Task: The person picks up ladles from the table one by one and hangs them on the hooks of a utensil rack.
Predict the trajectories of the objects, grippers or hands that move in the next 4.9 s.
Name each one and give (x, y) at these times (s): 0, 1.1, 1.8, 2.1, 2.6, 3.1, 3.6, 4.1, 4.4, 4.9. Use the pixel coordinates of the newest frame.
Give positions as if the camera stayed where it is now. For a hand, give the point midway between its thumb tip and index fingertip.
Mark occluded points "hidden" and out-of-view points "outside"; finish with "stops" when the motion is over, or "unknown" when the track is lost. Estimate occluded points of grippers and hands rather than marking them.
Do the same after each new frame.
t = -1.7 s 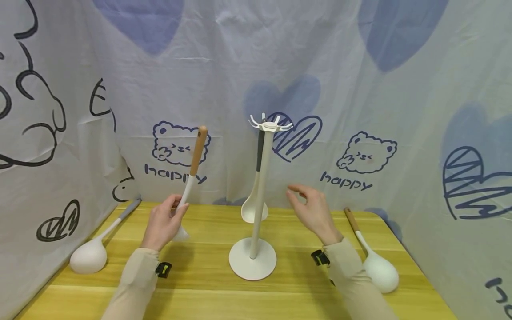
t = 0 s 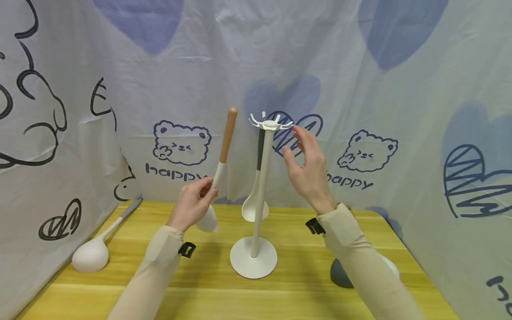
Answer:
white ladle with wooden handle: (220, 169) (229, 166) (233, 166) (234, 167) (236, 168) (237, 170) (240, 170) (242, 171) stops
left hand: (220, 185) (228, 181) (231, 181) (233, 181) (235, 182) (236, 183) (238, 184) (241, 188) stops
right hand: (285, 138) (278, 123) stops

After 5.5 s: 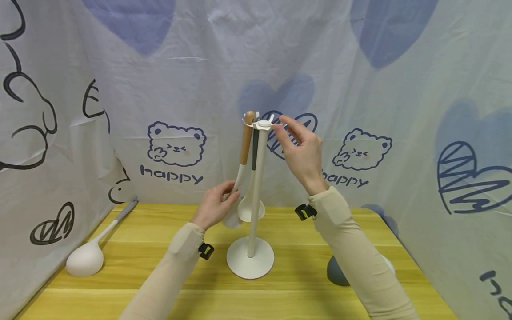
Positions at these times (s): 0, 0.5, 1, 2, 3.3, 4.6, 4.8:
left hand: (240, 187) (237, 188) (226, 187) (209, 198) (193, 204) (128, 209) (119, 213)
right hand: (274, 124) (279, 127) (281, 138) (282, 175) (295, 201) (295, 211) (296, 211)

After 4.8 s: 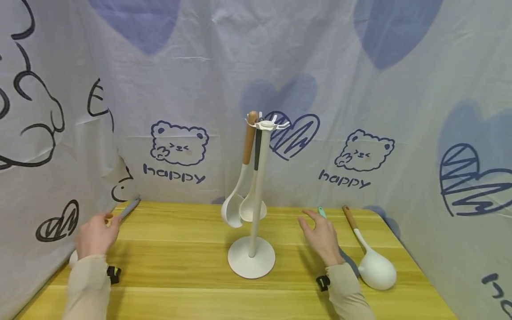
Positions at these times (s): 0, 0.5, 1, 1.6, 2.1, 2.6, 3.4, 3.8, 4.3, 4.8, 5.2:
white ladle with gray handle: (110, 228) (109, 230) (107, 230) (108, 232) (107, 232) (101, 221) (106, 207) (119, 193) (146, 184) (161, 179) (170, 179)
left hand: (122, 211) (108, 224) (107, 235) (111, 237) (107, 241) (101, 228) (108, 219) (120, 209) (145, 201) (162, 193) (171, 192)

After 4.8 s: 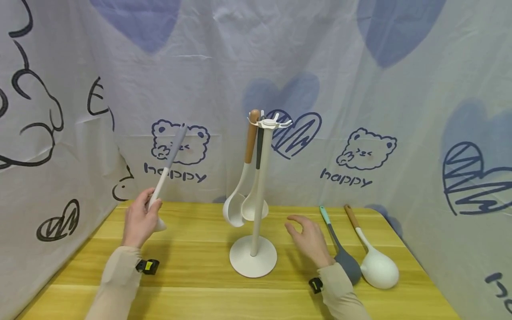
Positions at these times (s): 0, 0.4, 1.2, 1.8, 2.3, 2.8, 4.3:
white ladle with gray handle: (162, 179) (171, 178) (187, 174) (195, 170) (200, 169) (208, 170) (220, 173)
left hand: (162, 192) (172, 192) (187, 189) (196, 185) (202, 184) (209, 183) (218, 187)
right hand: (283, 217) (280, 213) (275, 193) (275, 178) (275, 160) (282, 139) (275, 122)

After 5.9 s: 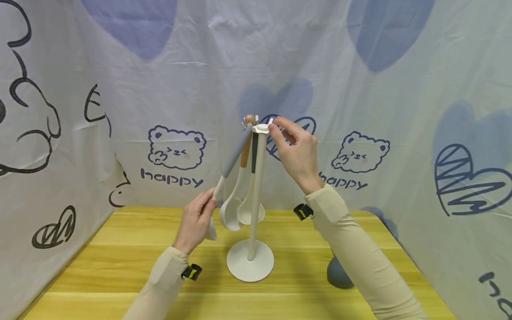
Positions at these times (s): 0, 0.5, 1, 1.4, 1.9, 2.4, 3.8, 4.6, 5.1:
left hand: (217, 192) (225, 197) (228, 198) (229, 198) (231, 187) (229, 181) (232, 144) (243, 128) (251, 120)
right hand: (269, 125) (269, 125) (269, 125) (272, 124) (274, 126) (283, 133) (295, 182) (300, 208) (313, 226)

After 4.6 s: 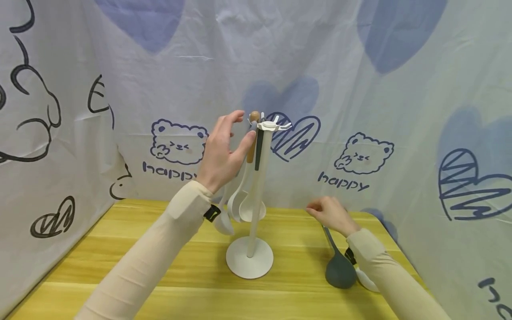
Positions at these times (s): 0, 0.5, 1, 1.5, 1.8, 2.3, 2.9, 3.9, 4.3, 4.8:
dark ladle with mint handle: (334, 246) (334, 246) (334, 247) (334, 246) (334, 246) (330, 246) (324, 232) (313, 206) (311, 192) (307, 181)
left hand: (249, 124) (257, 117) (259, 117) (261, 114) (261, 115) (261, 115) (262, 112) (267, 115) (265, 114) (262, 112)
right hand: (302, 207) (314, 226) (321, 234) (323, 239) (322, 239) (322, 239) (318, 227) (308, 210) (305, 199) (301, 192)

